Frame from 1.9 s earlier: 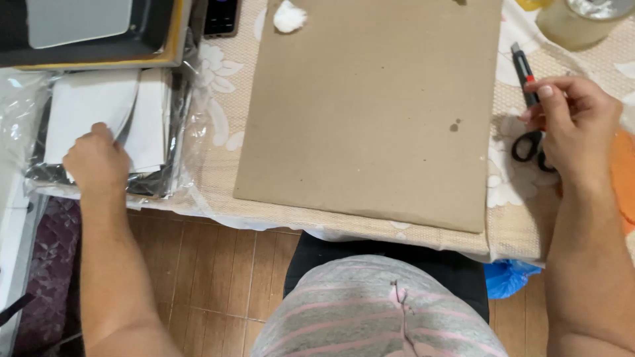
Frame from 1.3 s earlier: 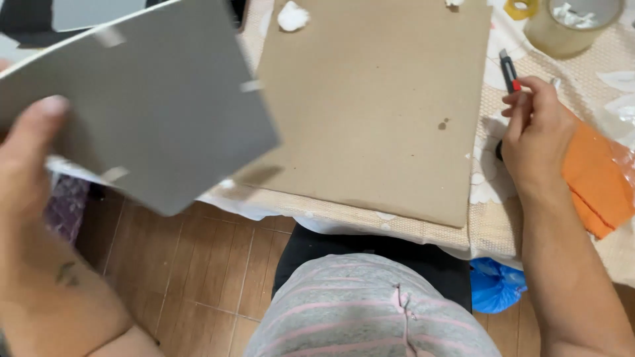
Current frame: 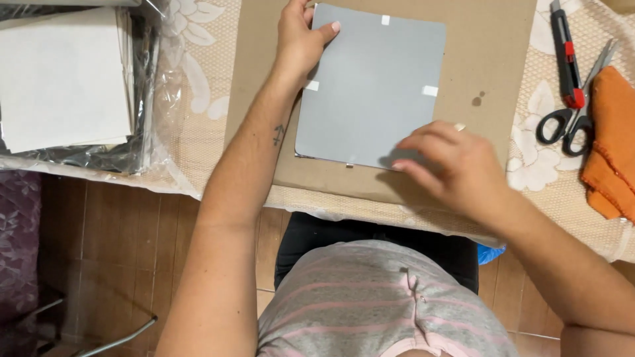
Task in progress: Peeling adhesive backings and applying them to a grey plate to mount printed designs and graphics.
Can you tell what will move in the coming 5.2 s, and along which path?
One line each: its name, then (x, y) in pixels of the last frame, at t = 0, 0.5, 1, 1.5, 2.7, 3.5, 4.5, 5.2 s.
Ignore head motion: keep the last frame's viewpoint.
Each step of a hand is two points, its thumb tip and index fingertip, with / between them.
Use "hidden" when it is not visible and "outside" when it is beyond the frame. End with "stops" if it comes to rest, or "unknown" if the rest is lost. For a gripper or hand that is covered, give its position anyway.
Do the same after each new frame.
grey plate: (371, 87) (365, 95) (364, 101) (372, 89) (366, 102) (361, 70) (357, 65) (358, 65)
white tape strip: (430, 90) (430, 90) (430, 90) (430, 90) (430, 90) (372, 126) stops
white tape strip: (349, 163) (348, 171) (369, 160) (379, 127) (278, 76) stops
white tape strip: (313, 86) (313, 86) (313, 86) (313, 86) (313, 86) (348, 13) stops
white tape strip: (385, 20) (385, 20) (385, 20) (385, 20) (385, 20) (432, 61) stops
left hand: (336, 27)/outside (343, 161)/(357, 138) (353, 157)/(358, 150) (363, 127)/(375, 123) (349, 147)/(352, 149) (301, 77)/(303, 77) (355, 81)/(375, 74) (356, 82)/(375, 74)
right hand: (400, 163)/(403, 150) (355, 175)/(355, 174) (376, 177)/(371, 173) (383, 143)/(385, 149) (427, 157)/(457, 107) (409, 111)/(407, 113) (374, 118)/(371, 117) (375, 121)/(369, 111)

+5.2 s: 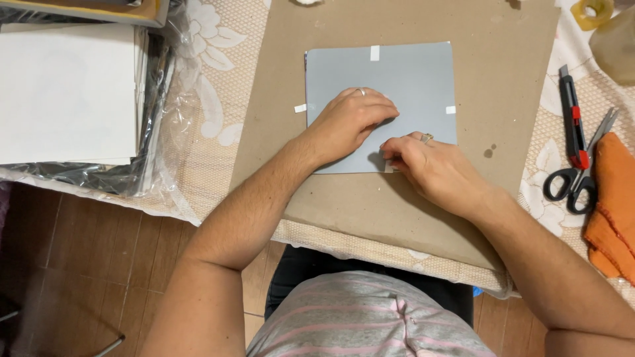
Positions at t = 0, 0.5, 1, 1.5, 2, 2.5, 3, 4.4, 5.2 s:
grey plate: (381, 105) (382, 105) (383, 105) (383, 106) (384, 106) (383, 103) (361, 107) stops
white tape strip: (390, 166) (390, 167) (390, 173) (392, 170) (390, 179) (388, 174) hidden hidden hidden
white tape strip: (300, 108) (300, 108) (300, 108) (300, 108) (300, 108) (303, 106) (298, 67) (307, 56) (307, 56)
white tape strip: (375, 53) (375, 53) (375, 53) (375, 53) (375, 53) (379, 51) (389, 60) (398, 64) (398, 64)
white tape strip: (450, 110) (450, 110) (450, 110) (450, 110) (450, 110) (452, 111) (416, 150) (410, 156) (409, 158)
left hand: (378, 121)/(398, 116) (377, 120)/(398, 117) (377, 120)/(394, 121) (377, 120)/(393, 121) (379, 121)/(392, 121) (400, 164)/(409, 123) (399, 171)/(405, 124) (389, 178)/(402, 129) (389, 178)/(402, 129)
right hand: (395, 162)/(391, 153) (390, 160)/(387, 157) (398, 180)/(399, 171) (409, 184)/(406, 168) (406, 184)/(401, 181) (480, 104)/(475, 74) (429, 147)/(424, 130) (417, 155)/(418, 149) (412, 158)/(410, 152)

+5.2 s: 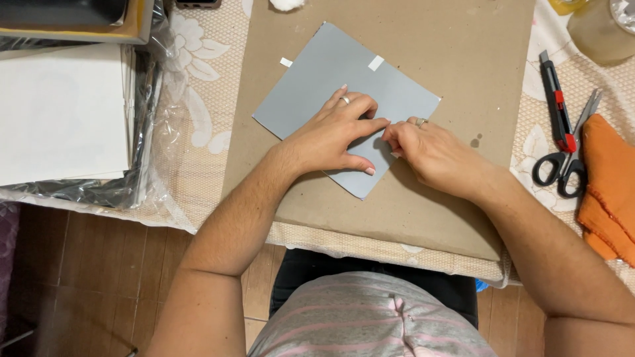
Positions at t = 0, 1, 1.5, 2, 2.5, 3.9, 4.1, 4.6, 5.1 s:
grey plate: (346, 105) (348, 108) (359, 89) (370, 69) (381, 69) (315, 205) (315, 205) (322, 202) (321, 200)
purple printed sheet with white back: hidden hidden (375, 162) (440, 73) (446, 80) (369, 161) (341, 144) (338, 139) (329, 132)
white tape strip: hidden hidden hidden hidden hidden (357, 214) (321, 200) (311, 204) (301, 199)
white tape strip: (286, 61) (286, 61) (296, 50) (319, 98) hidden hidden hidden hidden hidden
white tape strip: (376, 62) (376, 62) (387, 48) (383, 32) (384, 30) hidden hidden (368, 56) (363, 48)
white tape strip: (395, 154) (395, 154) (413, 131) (401, 122) hidden hidden hidden hidden hidden
left hand: (375, 175)/(385, 126) (347, 195)/(352, 168) (353, 153)/(352, 147) (427, 96)/(422, 89) (429, 82)/(421, 80) (311, 255)/(317, 244) (390, 294)/(383, 283) (404, 217)/(404, 210) (408, 215)/(403, 206)
right hand: (397, 153)/(395, 148) (407, 159)/(408, 157) (425, 139)/(426, 133) (419, 132)/(424, 112) (440, 119)/(432, 131) (338, 110)/(330, 114) (303, 101)/(295, 112) (301, 108)/(287, 124) (289, 110)/(274, 117)

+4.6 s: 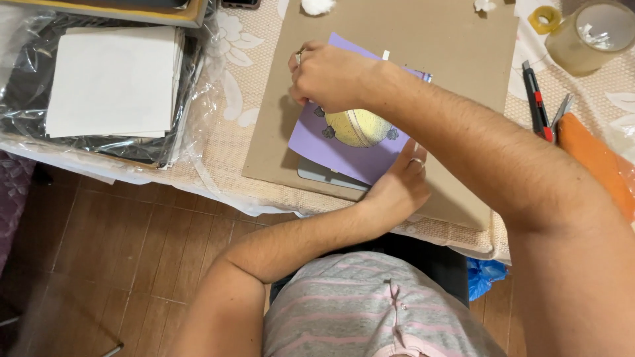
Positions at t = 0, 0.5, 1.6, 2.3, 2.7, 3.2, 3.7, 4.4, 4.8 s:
grey plate: (337, 177) (336, 176) (339, 98) (369, 92) stops
purple printed sheet with white back: (357, 119) (350, 113) (453, 16) (455, 163) (454, 161) stops
white tape strip: (328, 176) (321, 171) hidden hidden (424, 209) (434, 203) (436, 199) (437, 195) (439, 192)
white tape strip: (385, 56) (381, 49) (415, 111) (471, 108) stops
left hand: (409, 193)/(408, 188) (412, 192)/(408, 185) (396, 169)/(398, 157) (397, 194)/(383, 170) (416, 237)/(421, 206) (415, 239)/(418, 207) stops
right hand: (329, 91)/(315, 103) (318, 92)/(305, 97) outside (435, 213)/(434, 210) (431, 211)/(430, 207) (438, 203)/(439, 202) (440, 198)/(442, 200) (441, 194)/(441, 195) (443, 191)/(444, 194)

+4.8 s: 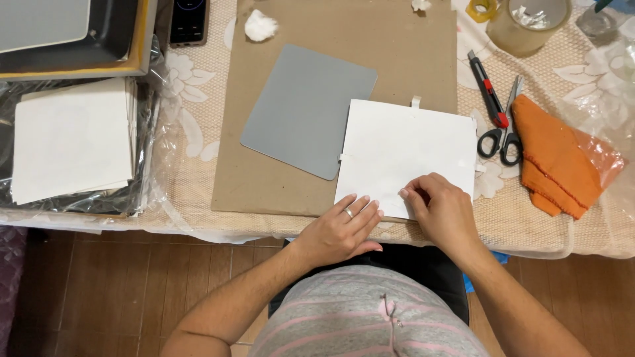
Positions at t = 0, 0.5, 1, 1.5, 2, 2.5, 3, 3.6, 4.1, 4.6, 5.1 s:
purple printed sheet with white back: (408, 161) (405, 163) (408, 165) (420, 169) stops
white tape strip: (402, 193) (438, 136) (437, 104) (436, 77) stops
white tape strip: (342, 157) (342, 157) (342, 157) (361, 151) (366, 167) hidden hidden (367, 168) (437, 107) (442, 62) (446, 63)
left hand: (384, 248)/(381, 214) (384, 248)/(381, 214) (342, 197)/(332, 167) (363, 174)/(366, 164) (360, 179)/(361, 173) (355, 178)/(357, 134) (358, 179)/(352, 131) (359, 182)/(352, 131) (357, 182)/(355, 133) (358, 179)/(362, 146) (420, 163)/(405, 132)
right hand: (407, 192)/(409, 194) (440, 132)/(442, 137) (435, 80)/(441, 84) (369, 148)/(358, 140) (367, 164)/(363, 163) (364, 169)/(361, 170) (365, 165)/(367, 168) (379, 165)/(381, 168) (443, 106)/(441, 101) (446, 51)/(447, 44) (418, 113)/(419, 108)

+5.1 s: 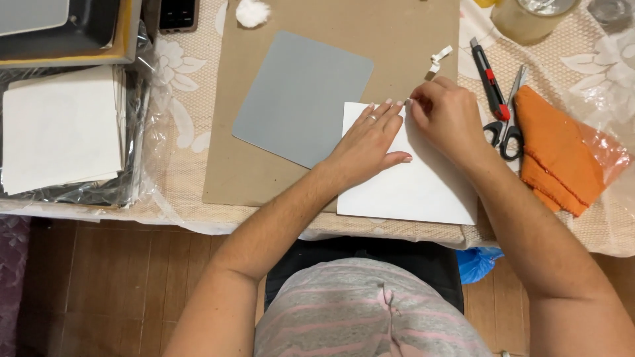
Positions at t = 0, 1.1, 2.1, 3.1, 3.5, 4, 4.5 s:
purple printed sheet with white back: (409, 164) (408, 164) (410, 164) (402, 169) (394, 169) (379, 178) (377, 176)
white tape strip: (409, 102) (409, 121) (447, 54) hidden hidden hidden hidden
white tape strip: hidden hidden hidden (463, 99) (431, 106) (410, 132) (410, 135)
left hand: (413, 158)/(399, 125) (412, 156)/(400, 130) (408, 158)/(399, 124) (422, 126)/(427, 109) (378, 125)/(373, 112) (414, 160)/(407, 99) (414, 161)/(408, 99)
right hand: (413, 105)/(415, 100) (418, 133)/(419, 127) (451, 54)/(454, 59) (465, 110)/(469, 81) (427, 117)/(430, 108) (415, 134)/(412, 129) (416, 137)/(414, 135)

